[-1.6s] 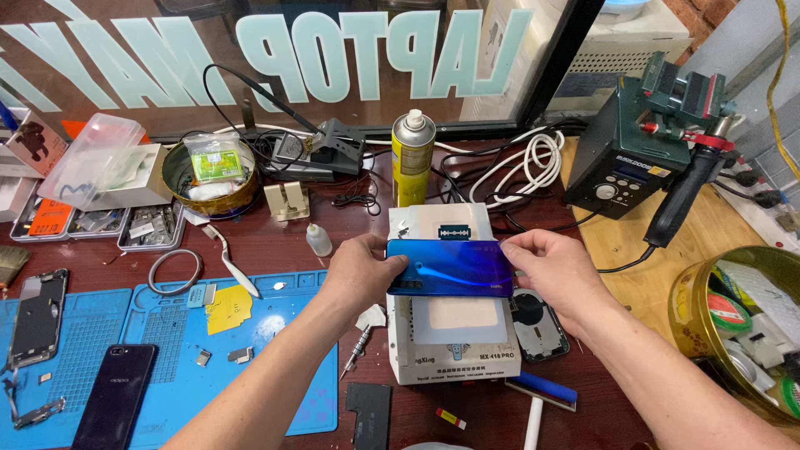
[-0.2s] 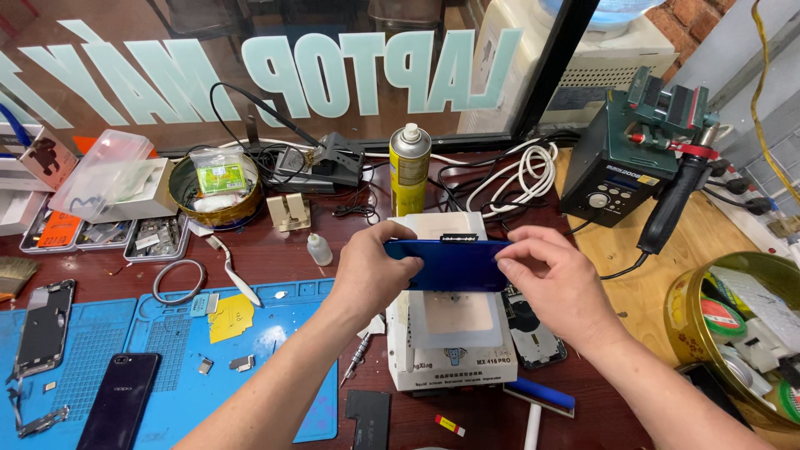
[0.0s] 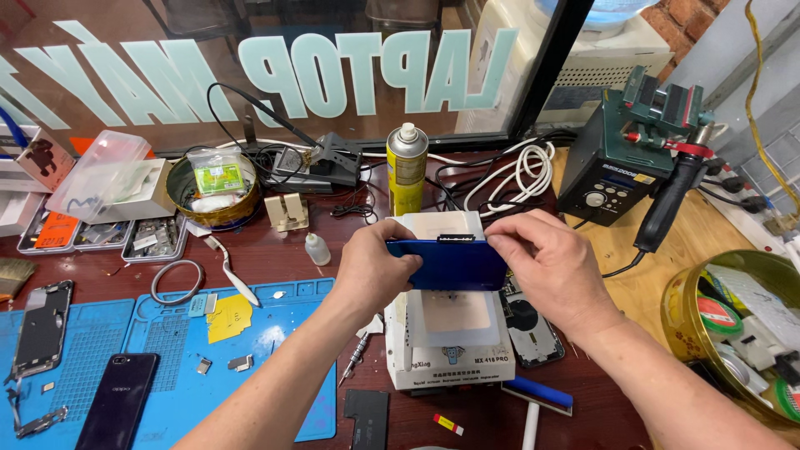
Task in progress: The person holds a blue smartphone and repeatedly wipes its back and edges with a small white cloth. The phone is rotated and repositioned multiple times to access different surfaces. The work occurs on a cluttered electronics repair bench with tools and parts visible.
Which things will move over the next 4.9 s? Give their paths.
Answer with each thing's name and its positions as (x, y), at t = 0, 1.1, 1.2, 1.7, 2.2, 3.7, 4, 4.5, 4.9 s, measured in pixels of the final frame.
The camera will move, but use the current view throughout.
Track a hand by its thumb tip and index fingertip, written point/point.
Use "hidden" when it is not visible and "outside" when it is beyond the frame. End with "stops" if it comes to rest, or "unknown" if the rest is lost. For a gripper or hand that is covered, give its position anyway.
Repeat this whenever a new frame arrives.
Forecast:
double-edged razor blade: (456, 238) (451, 234) (452, 234) (448, 231) (451, 231) (451, 228) stops
left hand: (418, 260)/(415, 245) (436, 249)/(428, 237) (438, 248)/(430, 235) (439, 237)/(436, 232) stops
right hand: (498, 244)/(495, 237) (481, 238)/(477, 203) (474, 246)/(473, 215) (467, 236)/(468, 228) (487, 230)/(483, 220) (479, 238)/(480, 233) (479, 241)/(478, 234) (475, 246)/(480, 239) (466, 243)/(471, 237)

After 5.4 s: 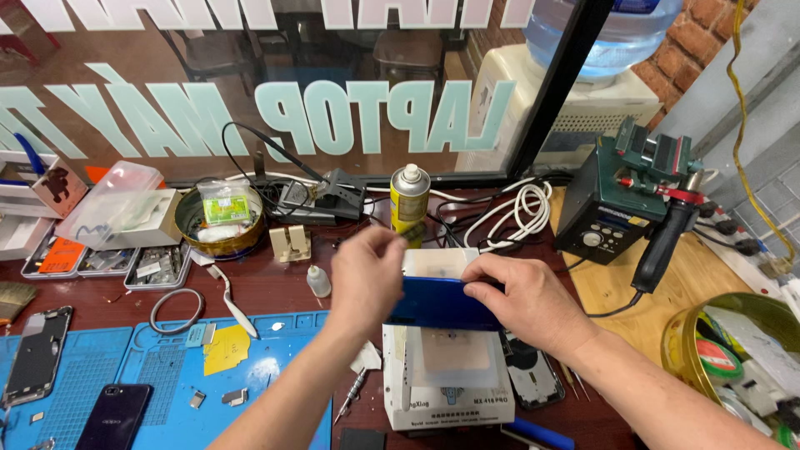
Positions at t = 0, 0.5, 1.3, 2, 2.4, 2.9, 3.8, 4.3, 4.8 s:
blue smartphone: (444, 304) (437, 301) (426, 300) (432, 302) (441, 255) stops
double-edged razor blade: (411, 233) (384, 236) (282, 292) stops
left hand: (400, 244)/(400, 245) (374, 235)/(377, 247) (277, 290)/(273, 303) (294, 290)/(297, 283) (444, 279)/(448, 271) (454, 275)/(446, 261) (463, 284)/(443, 266) stops
right hand: (467, 290)/(468, 281) (466, 293)/(469, 283) (458, 290)/(459, 280) (464, 291)/(463, 283) (485, 261)/(484, 255) (485, 279)/(479, 282) (477, 285)/(480, 292) (476, 296)/(479, 302) (479, 292)/(477, 296)

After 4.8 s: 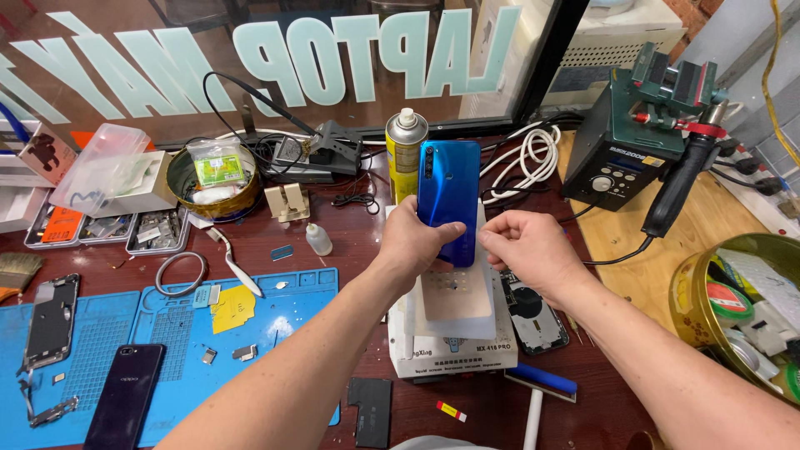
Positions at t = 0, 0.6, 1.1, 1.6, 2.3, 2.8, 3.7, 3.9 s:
blue smartphone: (448, 201) (449, 203) (449, 205) (451, 205) (445, 189) (441, 236) (434, 260) (434, 260)
thin clear plastic pry card: (480, 228) (480, 234) (479, 251) (479, 256) hidden hidden (500, 193) (493, 191)
left hand: (463, 226)/(441, 209) (464, 227)/(441, 211) (465, 228)/(442, 213) (464, 228)/(443, 213) (460, 211)/(445, 201) (397, 224)/(394, 233) (313, 248)/(283, 230) (321, 233)/(300, 224)
right hand: (482, 237)/(480, 241) (477, 243)/(480, 250) (476, 255)/(480, 264) (476, 263)/(480, 271) (487, 249)/(491, 233) (507, 228)/(492, 215) (506, 213)/(515, 184) (509, 203)/(512, 183)

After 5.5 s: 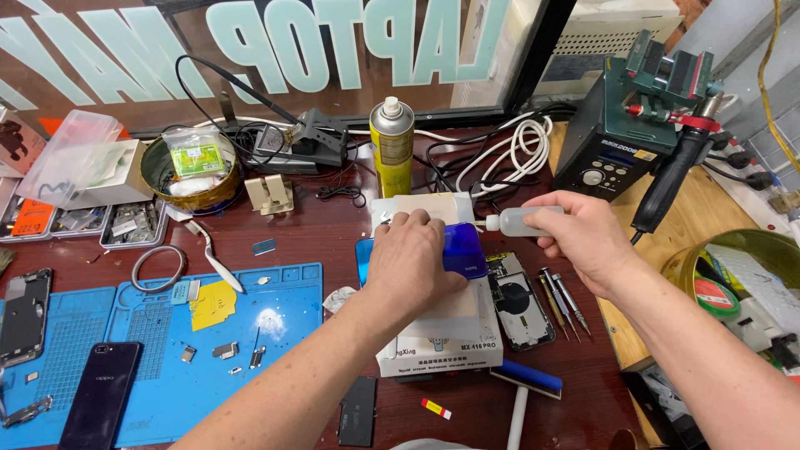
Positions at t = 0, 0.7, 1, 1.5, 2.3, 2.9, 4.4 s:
blue smartphone: (431, 255) (421, 258) (421, 258) (421, 258) (426, 259) (426, 231) (418, 233)
small translucent dropper bottle: (522, 221) (319, 188) (288, 224) (292, 226) (292, 235) stops
thin clear plastic pry card: hidden (466, 199) (482, 216) (489, 215) hidden hidden hidden
left hand: (459, 285)/(436, 246) (330, 181)/(313, 170) (295, 224)/(276, 212) (299, 229)/(269, 215) (398, 268)/(373, 248) (405, 249)/(393, 220) (454, 228)/(454, 213)
right hand: (531, 216)/(522, 213) (472, 194)/(464, 185) (490, 215)/(487, 217) (498, 220)/(495, 223) (479, 250)/(479, 242) (478, 234)/(476, 220) (479, 212)/(477, 203)

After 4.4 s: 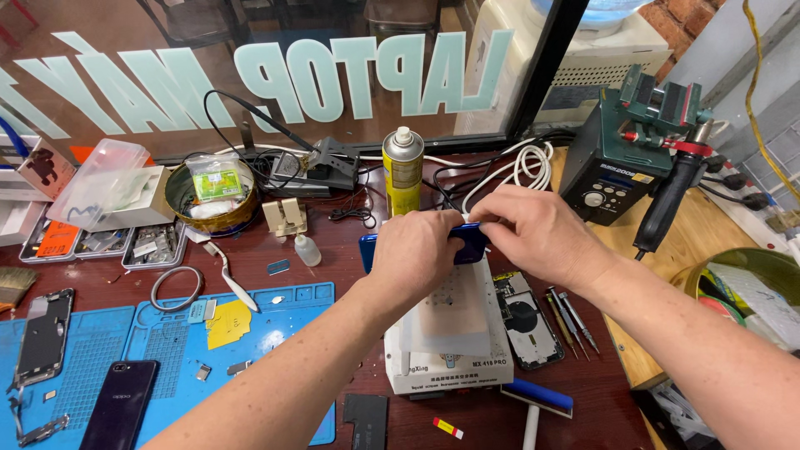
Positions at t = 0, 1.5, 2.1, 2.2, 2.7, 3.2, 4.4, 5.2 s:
blue smartphone: (428, 247) (429, 247) (428, 247) (429, 246) (428, 247) (428, 244) (417, 276) (416, 277)
small translucent dropper bottle: (308, 250) (308, 250) (308, 250) (308, 250) (308, 250) (308, 250) hidden (399, 187)
left hand: (461, 243)/(461, 229) (461, 242)/(461, 229) (460, 242)/(459, 228) (461, 242)/(460, 228) (459, 244)/(459, 229) (459, 240)/(457, 225) (330, 235)/(311, 226) (394, 186)/(384, 190)
right hand: (485, 227)/(482, 218) (496, 232)/(492, 227) (494, 233)/(491, 228) (497, 231)/(494, 226) (493, 236)/(493, 236) (488, 243)/(488, 245) (475, 263)/(500, 230) (469, 260)/(499, 231)

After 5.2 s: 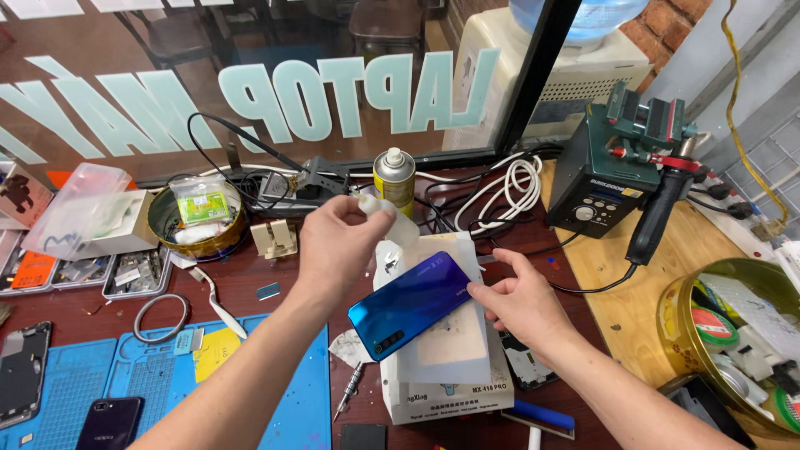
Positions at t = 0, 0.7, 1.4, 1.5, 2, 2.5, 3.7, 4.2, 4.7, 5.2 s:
blue smartphone: (411, 305) (414, 305) (416, 317) (421, 311) (423, 308) (422, 308) (421, 311) (421, 307) (415, 291) (396, 294)
small translucent dropper bottle: (392, 221) (432, 276) (448, 268) (477, 264) (521, 261) (512, 265) (599, 301) (590, 317) stops
left hand: (386, 216)/(375, 218) (426, 264)/(417, 270) (442, 266)/(411, 272) (447, 287)/(407, 266) (443, 331)/(412, 265) (443, 331)/(412, 265) (442, 334)/(409, 267) (437, 335)/(415, 267) (422, 317)/(428, 268) (438, 319)/(429, 276)
right hand: (466, 287)/(495, 253) (469, 291)/(501, 243) (447, 289)/(456, 255) (474, 280)/(479, 251) (522, 260)/(518, 246) (516, 263)/(513, 253) (589, 309)/(609, 293) (631, 289)/(639, 269) (478, 281)/(477, 274) (469, 283)/(466, 287)

